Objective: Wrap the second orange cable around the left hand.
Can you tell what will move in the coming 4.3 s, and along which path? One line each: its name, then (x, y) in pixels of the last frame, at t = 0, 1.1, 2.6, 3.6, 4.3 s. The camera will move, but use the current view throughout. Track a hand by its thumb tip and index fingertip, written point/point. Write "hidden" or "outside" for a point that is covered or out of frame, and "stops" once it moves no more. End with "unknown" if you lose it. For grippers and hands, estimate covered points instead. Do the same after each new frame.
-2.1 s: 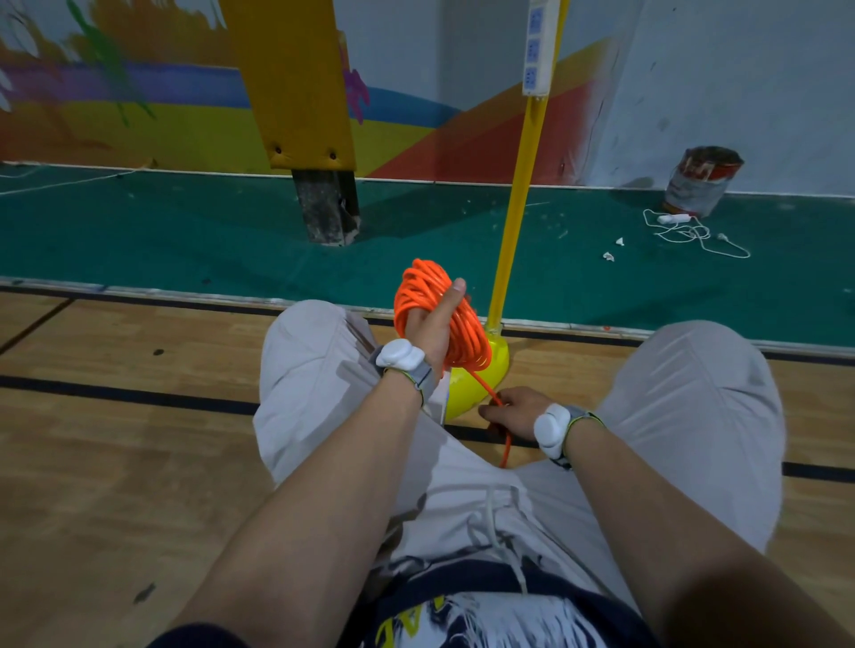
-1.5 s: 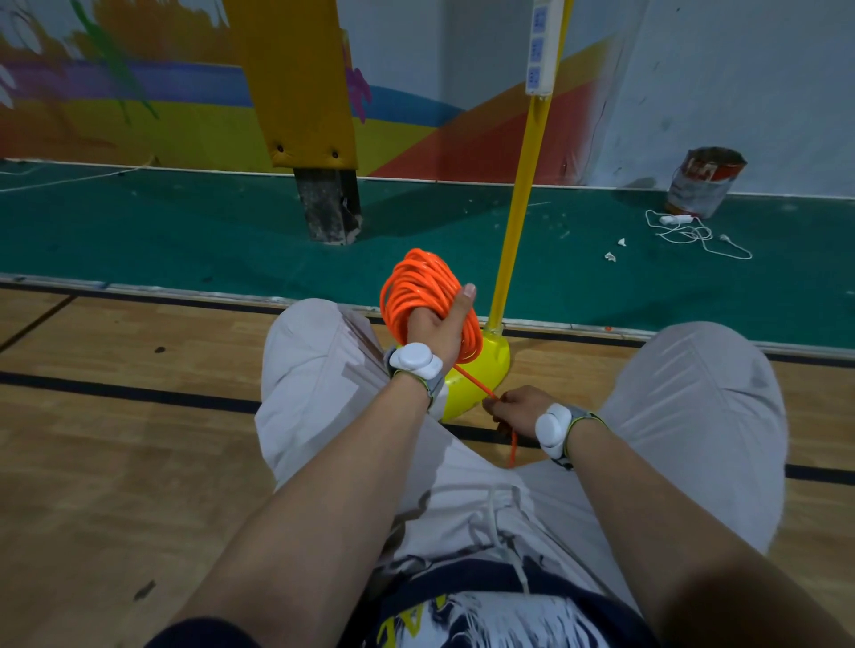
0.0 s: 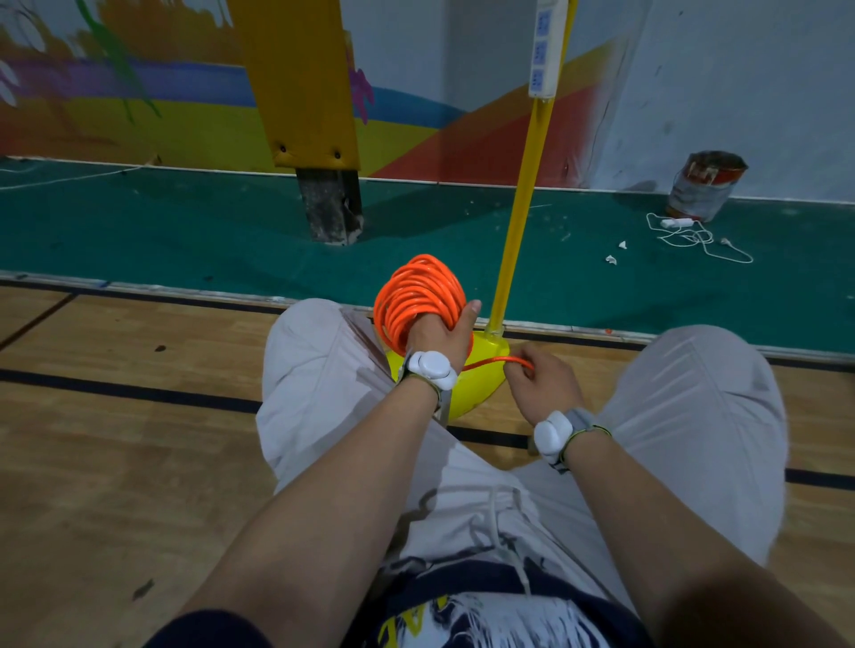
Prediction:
orange extension cable with white power strip: (419, 299) (478, 362) (498, 351) (516, 355) (501, 345)
left hand: (475, 300)/(447, 341) (530, 349)/(512, 347) (504, 328)/(502, 334) (503, 333)/(503, 345) (482, 328)/(477, 328)
right hand: (510, 363)/(510, 367) (509, 351)/(534, 340) (534, 327)/(519, 341) (524, 340)/(523, 333) (540, 326)/(530, 328)

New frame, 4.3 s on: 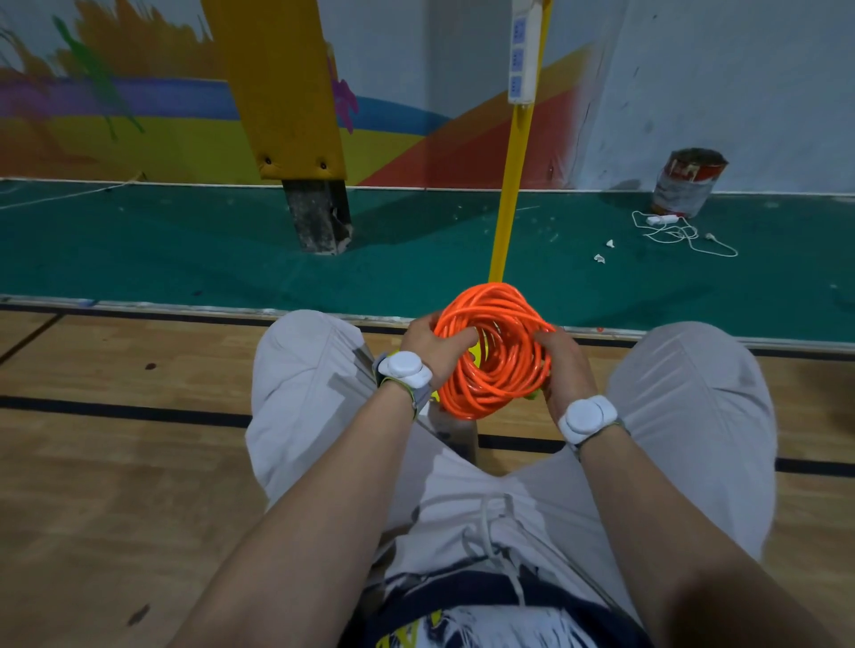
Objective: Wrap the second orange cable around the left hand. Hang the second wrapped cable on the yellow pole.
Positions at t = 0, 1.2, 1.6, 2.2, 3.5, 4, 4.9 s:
orange extension cable with white power strip: (492, 350) (504, 365) (504, 367) (491, 357) (460, 352) (489, 344) (499, 207)
left hand: (472, 333)/(467, 333) (490, 351)/(478, 349) (491, 350)/(485, 351) (478, 340)/(465, 347) (456, 306)/(422, 347) (475, 317)/(468, 337) (516, 159)/(485, 168)
right hand: (530, 330)/(519, 332) (532, 350)/(526, 353) (521, 346)/(514, 351) (531, 368)/(518, 344) (497, 338)/(512, 332) (564, 309)/(549, 321) (570, 138)/(545, 166)

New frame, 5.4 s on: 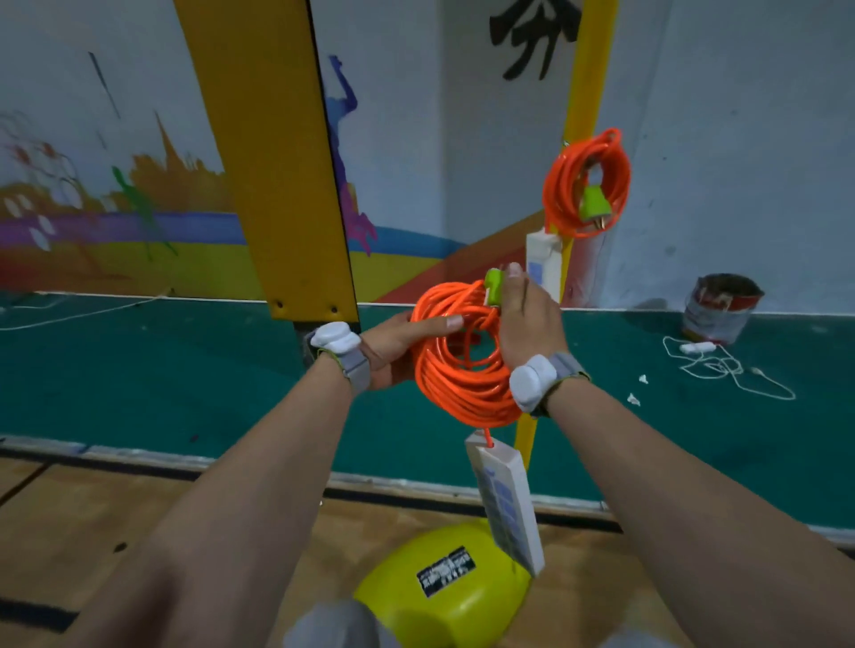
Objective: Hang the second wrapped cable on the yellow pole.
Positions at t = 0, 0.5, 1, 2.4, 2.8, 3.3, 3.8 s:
orange extension cable with white power strip: (466, 354) (408, 211) outside outside outside outside outside
left hand: (466, 328)/(469, 327) (410, 205)/(405, 190) outside outside outside outside outside
right hand: (515, 272)/(505, 277) (448, 136)/(436, 166) outside outside outside outside outside

